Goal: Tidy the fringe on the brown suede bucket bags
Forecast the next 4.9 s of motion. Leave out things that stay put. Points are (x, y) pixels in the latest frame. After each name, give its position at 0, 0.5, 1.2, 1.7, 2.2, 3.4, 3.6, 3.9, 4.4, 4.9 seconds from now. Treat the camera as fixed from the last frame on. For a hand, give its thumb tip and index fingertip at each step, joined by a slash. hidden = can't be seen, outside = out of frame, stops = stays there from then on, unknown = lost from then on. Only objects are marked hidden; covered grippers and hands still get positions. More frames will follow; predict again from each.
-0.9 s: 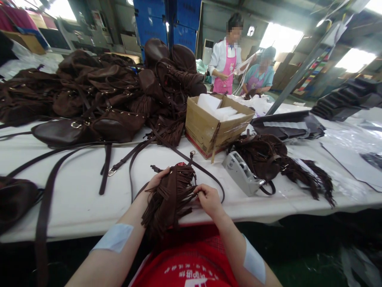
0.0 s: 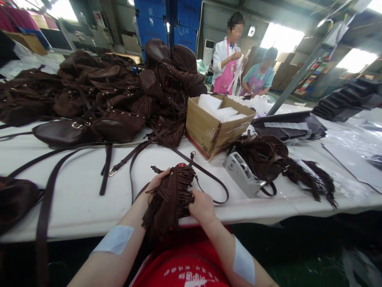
right hand: (192, 201)/(188, 199) (192, 196)/(190, 189) (195, 197)/(186, 194) (212, 187)/(206, 184) (184, 219)/(181, 222) (185, 207)/(179, 206) (195, 199)/(189, 197) (201, 194)/(195, 191) (185, 210)/(179, 206) (195, 213)/(186, 205)

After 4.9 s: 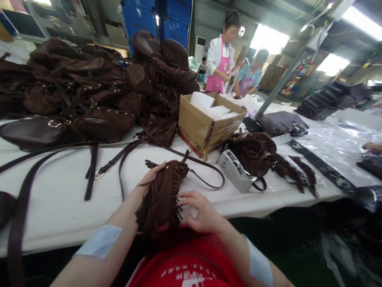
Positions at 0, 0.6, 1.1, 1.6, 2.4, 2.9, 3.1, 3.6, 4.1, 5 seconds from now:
brown suede fringed bucket bag: (162, 197) (156, 192) (155, 191) (154, 191) (177, 188) (169, 185) (167, 189) (174, 193) stops
left hand: (165, 166)/(176, 172) (151, 160)/(164, 162) (151, 161)/(163, 161) (151, 161)/(164, 163) (158, 170)/(155, 166) (176, 189)/(180, 173) (176, 188)/(178, 187) (167, 227)/(160, 240) (189, 206)/(191, 205) unknown
right hand: (190, 212)/(181, 205) (177, 204)/(171, 191) (198, 181)/(194, 181) (175, 204)/(168, 199) (203, 181)/(200, 181) (190, 172)/(187, 166) (175, 174)/(174, 175) (183, 174)/(178, 176) (186, 172)/(181, 173) (186, 171)/(180, 173)

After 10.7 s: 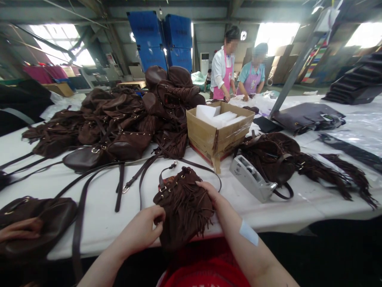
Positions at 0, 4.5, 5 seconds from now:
brown suede fringed bucket bag: (185, 206) (265, 123) (265, 123)
left hand: (159, 222)/(163, 225) (157, 202)/(159, 202) (171, 180)/(172, 174)
right hand: (196, 183)/(191, 186) (219, 207)/(219, 196) (220, 207)/(219, 198)

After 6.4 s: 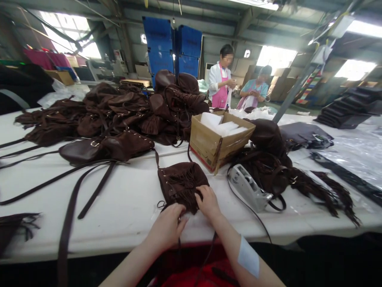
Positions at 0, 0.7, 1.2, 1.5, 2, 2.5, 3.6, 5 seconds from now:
brown suede fringed bucket bag: (183, 186) (181, 193) (181, 194) (178, 199) (176, 199) (171, 205) stops
left hand: (185, 218)/(186, 214) (180, 214)/(184, 198) (178, 243)/(181, 246) (185, 252)/(180, 250) (162, 240)/(163, 227) (154, 231)/(157, 231) (147, 278)/outside (159, 242)/(160, 233)
right hand: (198, 194)/(195, 189) (194, 186)/(198, 175) (198, 186)/(196, 178) (196, 187)/(193, 181) (197, 190)/(193, 188) (171, 214)/(166, 186) (183, 194)/(178, 182) (181, 195)/(178, 183)

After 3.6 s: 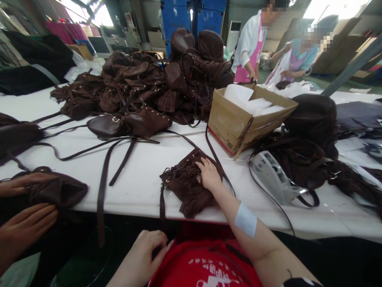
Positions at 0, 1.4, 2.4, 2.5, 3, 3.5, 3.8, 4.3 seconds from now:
left hand: (168, 245)/(166, 252) (178, 217)/(179, 209) (174, 224)/(178, 218) (171, 227)/(175, 220) (173, 239)/(174, 239) (168, 234)/(171, 224) (180, 191)/(184, 183) (181, 210)/(178, 216)

